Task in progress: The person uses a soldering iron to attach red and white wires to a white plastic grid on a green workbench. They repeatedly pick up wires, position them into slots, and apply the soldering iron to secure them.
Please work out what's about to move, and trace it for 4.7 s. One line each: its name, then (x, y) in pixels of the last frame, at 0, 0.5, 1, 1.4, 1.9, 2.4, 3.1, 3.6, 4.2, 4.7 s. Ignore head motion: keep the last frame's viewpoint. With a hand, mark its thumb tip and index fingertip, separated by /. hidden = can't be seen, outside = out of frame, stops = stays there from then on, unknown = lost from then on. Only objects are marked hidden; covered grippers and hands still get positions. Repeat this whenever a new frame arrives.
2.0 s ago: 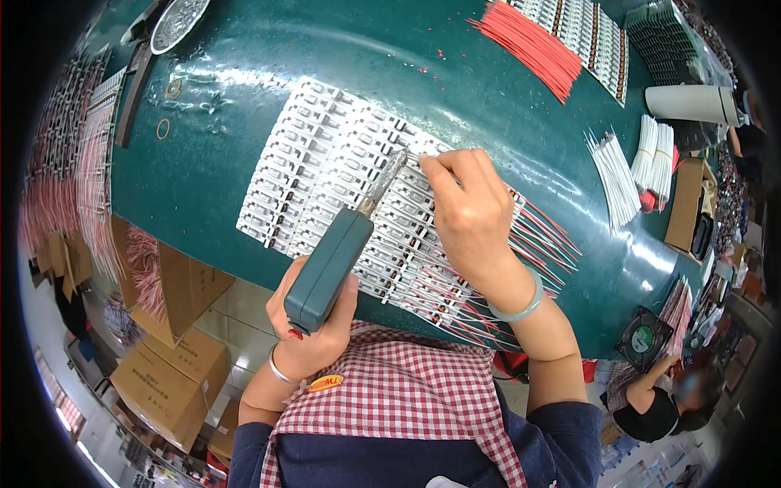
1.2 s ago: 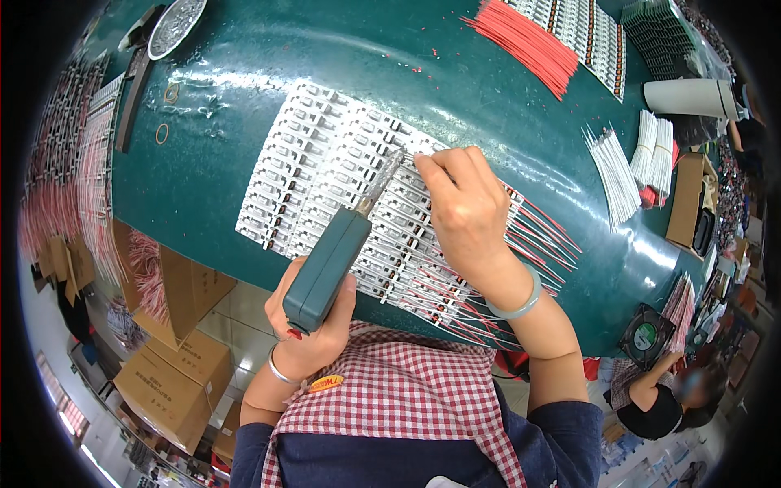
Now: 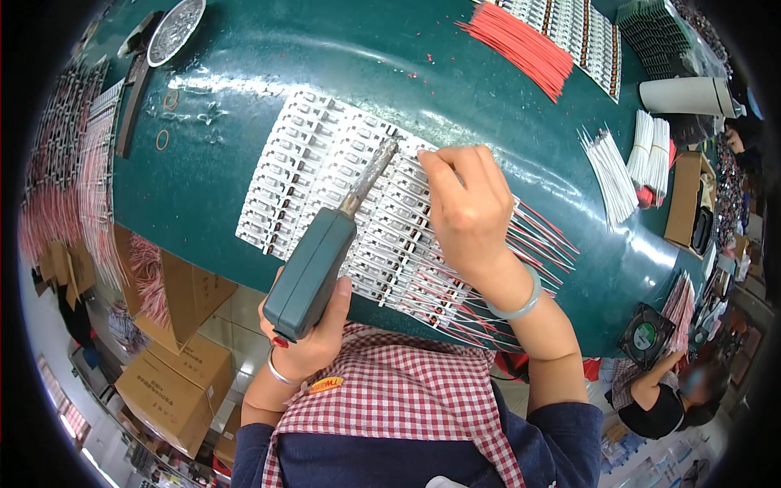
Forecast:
dark green soldering gun: (317, 260) (334, 249) (312, 256) (313, 225) (279, 242) (269, 243) (272, 240) (270, 244) (278, 242) (336, 228)
few white wires: (412, 155) (414, 152) (494, 148) (542, 148) (586, 151) hidden hidden hidden hidden hidden
small bunch of red wires: hidden hidden hidden hidden hidden hidden hidden (462, 64) (539, 146) (421, 146)
left hand: (342, 287)/(331, 270) (352, 272)/(344, 261) (344, 288)/(339, 270) (343, 260)/(329, 248) (316, 271)/(298, 246) (306, 267)/(289, 246) (302, 265)/(283, 244) (303, 270)/(286, 247) (315, 272)/(294, 237) (359, 260)/(349, 248)
right hand: (434, 179)/(428, 159) (434, 176)/(430, 156) (434, 175)/(432, 162) (438, 165)/(433, 154) (592, 164)/(593, 162) (579, 128)/(582, 119) (498, 49)/(497, 45) (494, 71)/(482, 66) (461, 138)/(445, 122) (443, 165)/(432, 142)

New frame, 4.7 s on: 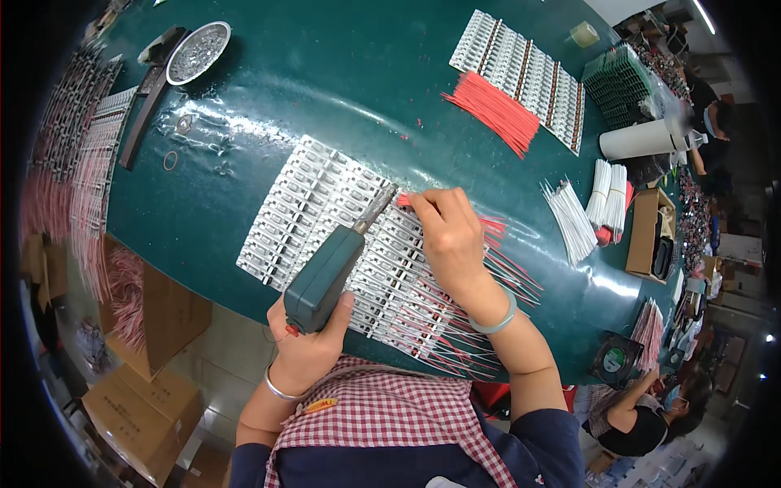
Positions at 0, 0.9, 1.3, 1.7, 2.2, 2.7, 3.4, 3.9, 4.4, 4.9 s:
dark green soldering gun: (331, 268) (338, 270) (323, 278) (323, 283) (333, 280) (317, 291) (329, 293) (313, 305) (319, 307) (320, 306)
small bunch of red wires: (406, 200) (403, 201) (403, 200) (399, 211) (398, 210) (398, 212) (394, 220) (393, 219) (388, 230) (387, 229)
left hand: (351, 299)/(342, 287) (351, 296)/(341, 284) (344, 300)/(334, 285) (340, 306)/(331, 291) (345, 308)/(337, 295) (337, 314)/(326, 297) (340, 317)/(332, 308) (332, 326)/(323, 310) (333, 328)/(327, 315) (333, 328)/(326, 317)
right hand: (425, 217)/(417, 197) (420, 218)/(417, 197) (421, 218)/(418, 195) (417, 228)/(413, 204) (415, 228)/(413, 205) (416, 230)/(413, 205) (411, 239)/(408, 213) (411, 238)/(408, 214) (409, 247)/(403, 222) (406, 247)/(402, 223)

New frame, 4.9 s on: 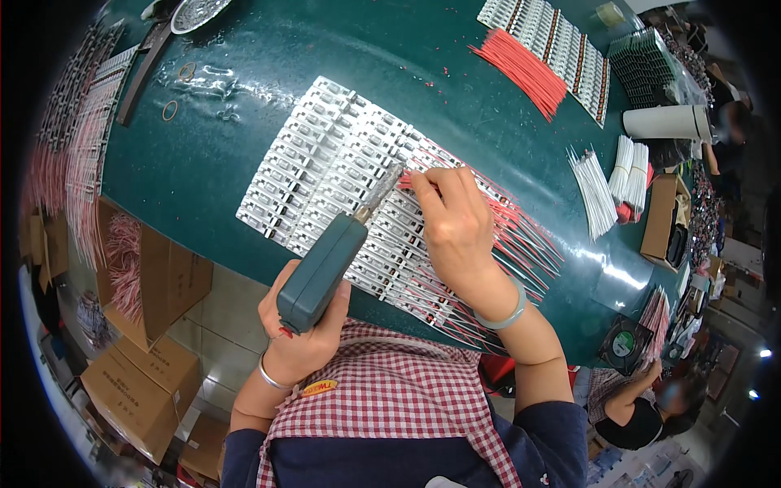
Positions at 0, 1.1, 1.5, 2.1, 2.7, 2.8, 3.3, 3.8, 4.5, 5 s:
dark green soldering gun: (328, 262) (330, 262) (332, 260) (326, 263) (317, 268) (313, 272) (326, 272) (310, 279) (313, 283) (319, 281)
small bunch of red wires: (406, 181) (406, 180) (406, 179) (407, 180) (409, 180) (405, 187) (401, 189) (402, 188) (395, 200) (395, 201)
left hand: (342, 288)/(335, 274) (344, 286)/(338, 274) (344, 284)/(337, 270) (343, 284)/(337, 272) (338, 293)/(329, 278) (334, 296)/(325, 281) (338, 295)/(332, 281) (330, 301)/(320, 284) (331, 307)/(322, 293) (332, 305)/(325, 295)
right hand: (426, 201)/(423, 174) (428, 200)/(423, 173) (427, 199)/(422, 173) (427, 200)/(422, 174) (429, 200)/(425, 174) (428, 208)/(423, 180) (424, 209)/(418, 182) (422, 207)/(417, 183) (416, 219)/(411, 194) (414, 218)/(411, 196)

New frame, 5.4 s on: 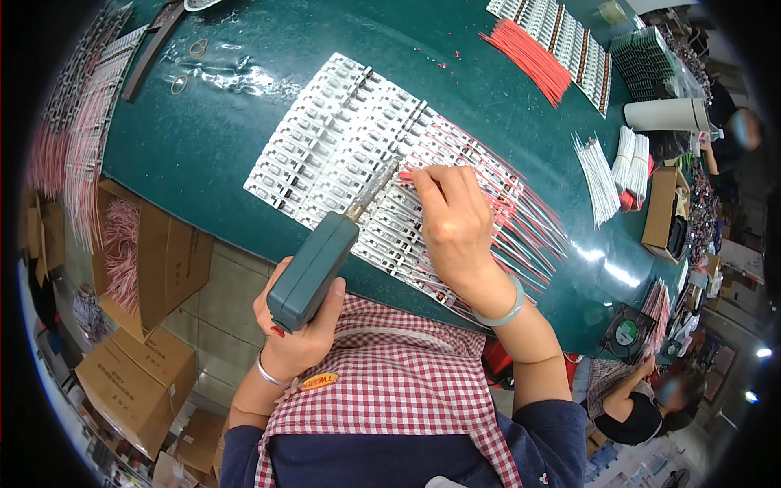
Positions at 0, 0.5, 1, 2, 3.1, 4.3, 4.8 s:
dark green soldering gun: (318, 262) (316, 270) (322, 269) (312, 280) (302, 285) (296, 294) (302, 296)
small bunch of red wires: (406, 177) (400, 185) (399, 187) (394, 195) (395, 193) (388, 203) (382, 212)
left hand: (336, 287)/(328, 274) (332, 292)/(323, 278) (334, 293)/(328, 280) (326, 302)/(317, 287) (321, 306)/(313, 290) (317, 312)/(309, 297) (317, 315)/(309, 301)
right hand: (428, 194)/(421, 171) (420, 207)/(416, 178) (418, 206)/(414, 180) (415, 215)/(409, 190) (412, 212)/(410, 192) (406, 220)/(404, 200) (401, 231)/(398, 210)

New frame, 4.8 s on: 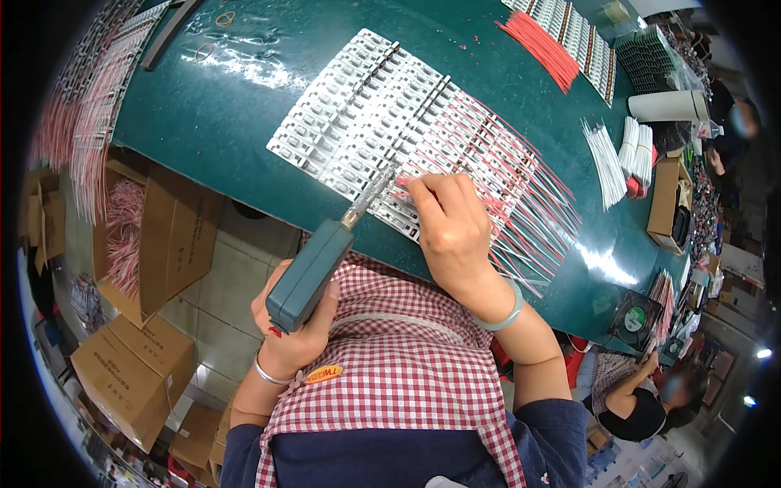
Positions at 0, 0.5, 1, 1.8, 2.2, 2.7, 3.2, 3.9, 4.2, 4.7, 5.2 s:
dark green soldering gun: (316, 267) (321, 264) (307, 273) (318, 271) (305, 277) (312, 277) (305, 281) (307, 287) (307, 284) (277, 282) (228, 258)
small bunch of red wires: (403, 182) (402, 182) (400, 185) (398, 186) (402, 188) (394, 211) (393, 209) (387, 219) (387, 216) (391, 222) (504, 35)
left hand: (331, 288)/(324, 272) (333, 289)/(324, 275) (325, 292)/(317, 276) (328, 293)/(322, 277) (322, 297)/(314, 280) (325, 298)/(317, 284) (324, 301)/(316, 285) (322, 308)/(312, 292) (322, 305)/(314, 291) (304, 301)/(289, 280) (264, 276)/(243, 248)
right hand: (421, 202)/(419, 179) (417, 196)/(419, 182) (422, 203)/(412, 186) (415, 207)/(413, 187) (418, 204)/(412, 185) (410, 216)/(407, 193) (415, 210)/(406, 192) (409, 220)/(400, 203) (404, 221)/(403, 199) (414, 226)/(407, 202) (524, 53)/(519, 40)

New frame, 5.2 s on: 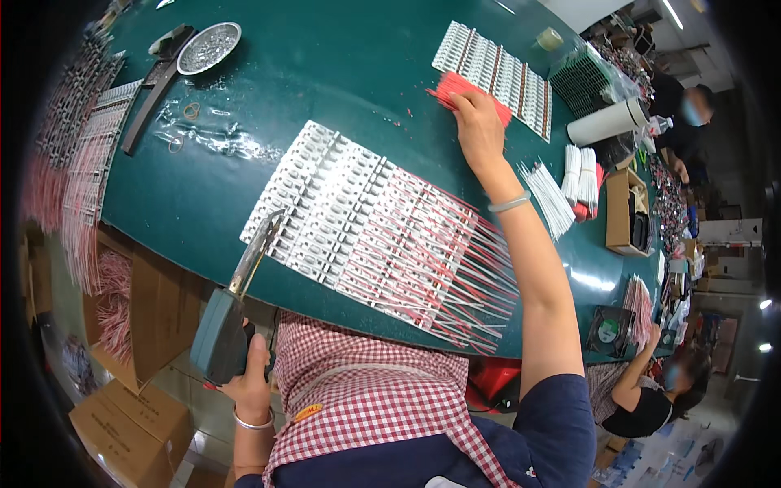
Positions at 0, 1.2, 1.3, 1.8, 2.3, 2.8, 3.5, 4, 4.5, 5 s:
dark green soldering gun: (223, 325) (219, 249) (226, 237) (278, 215) (290, 213) (279, 216) (281, 227) (285, 228) (285, 227) (271, 234)
small bunch of red wires: hidden hidden (463, 139) (356, 153) (355, 155) (355, 154) (350, 164) stops
left hand: (254, 338)/(234, 316) (259, 264)/(231, 233) (264, 254)/(243, 229) (299, 240)/(287, 225) (304, 236)/(295, 223) (299, 236)/(289, 223) (296, 247)/(284, 230) (297, 250)/(288, 233) (296, 248)/(287, 234) (290, 255)/(280, 238)
right hand: (459, 110)/(453, 98) (418, 138)/(410, 132) (397, 148)/(387, 139) (375, 168)/(366, 147) (374, 170)/(365, 148) (372, 170)/(366, 148) (368, 176)/(362, 155) (368, 178)/(360, 156) unknown

